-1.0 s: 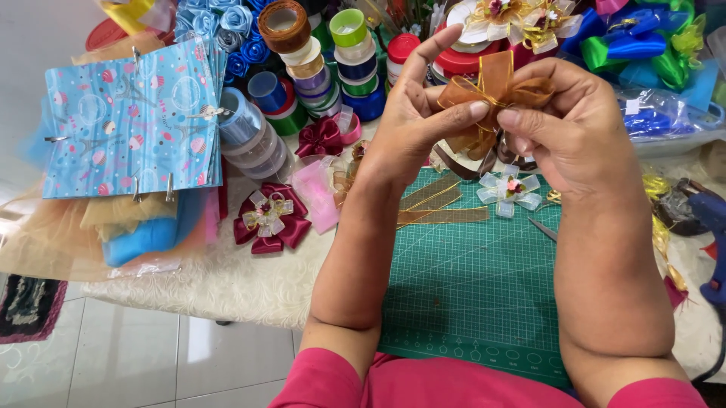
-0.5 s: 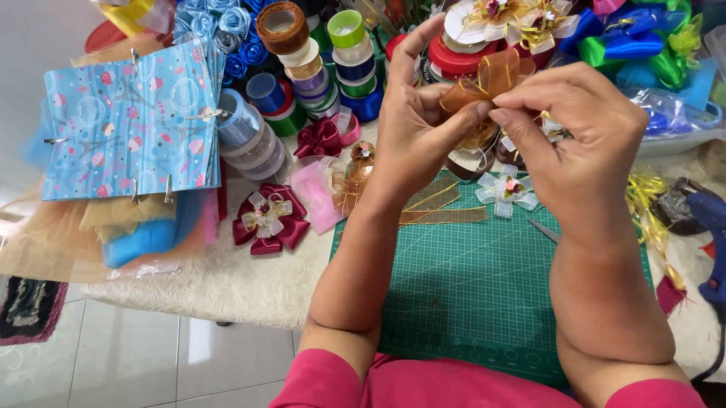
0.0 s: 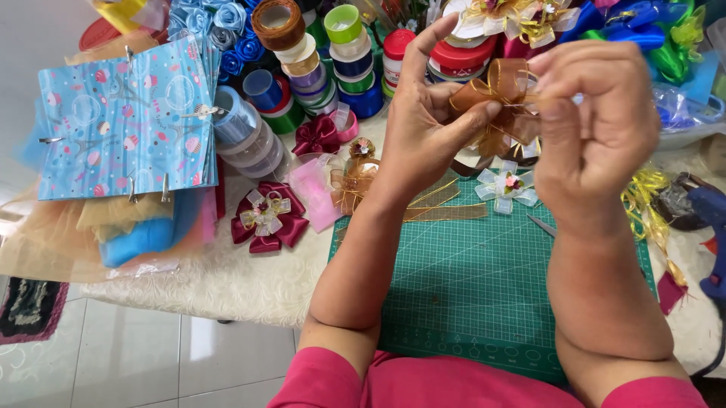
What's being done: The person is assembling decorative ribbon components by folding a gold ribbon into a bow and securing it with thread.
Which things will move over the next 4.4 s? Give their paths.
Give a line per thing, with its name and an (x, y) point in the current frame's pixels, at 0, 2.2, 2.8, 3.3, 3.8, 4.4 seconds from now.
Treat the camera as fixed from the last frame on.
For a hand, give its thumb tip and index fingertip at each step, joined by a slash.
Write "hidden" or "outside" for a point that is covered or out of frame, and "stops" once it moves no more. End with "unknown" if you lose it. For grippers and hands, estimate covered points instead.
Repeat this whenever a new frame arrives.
gold organza ribbon bow: (495, 102) (452, 104) (492, 99) (495, 75) (495, 110) (502, 87)
left hand: (498, 108)/(452, 20) (447, 105)/(418, 18) (486, 114)/(439, 14) (474, 83)/(415, 12) (492, 118)/(458, 27) (492, 110)/(436, 6)
right hand: (554, 92)/(549, 96) (692, 101)/(689, 71) (494, 109)/(490, 100) (531, 86)/(531, 71) (502, 124)/(504, 78) (519, 88)/(521, 90)

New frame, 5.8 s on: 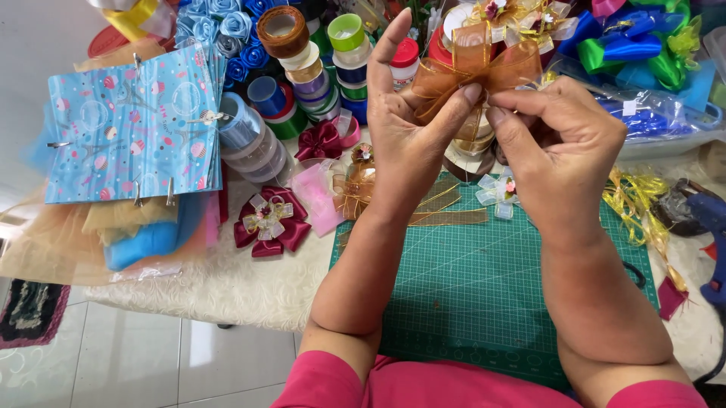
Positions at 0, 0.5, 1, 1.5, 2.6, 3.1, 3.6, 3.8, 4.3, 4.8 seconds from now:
left hand: (478, 90)/(406, 16) (482, 93)/(409, 17) (484, 93)/(411, 17) (487, 92)/(408, 16) (477, 88)/(409, 17) (465, 88)/(409, 24) (465, 86)/(420, 32) (466, 88)/(418, 32) stops

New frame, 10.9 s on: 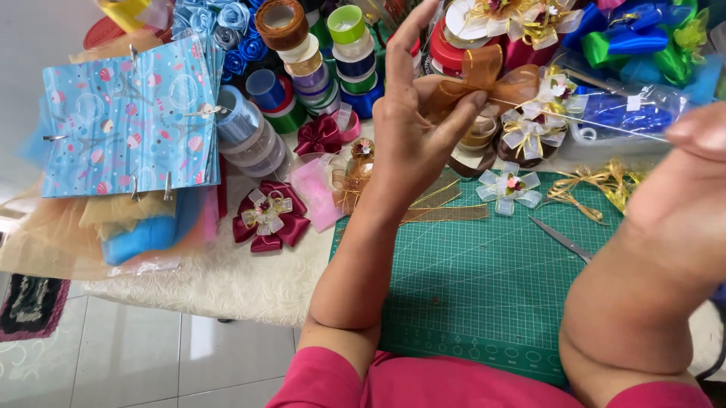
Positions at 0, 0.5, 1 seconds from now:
gold organza ribbon bow: (479, 88) (451, 79) (465, 86)
left hand: (483, 96)/(424, 9) (448, 85)/(398, 9) (466, 92)/(407, 6)

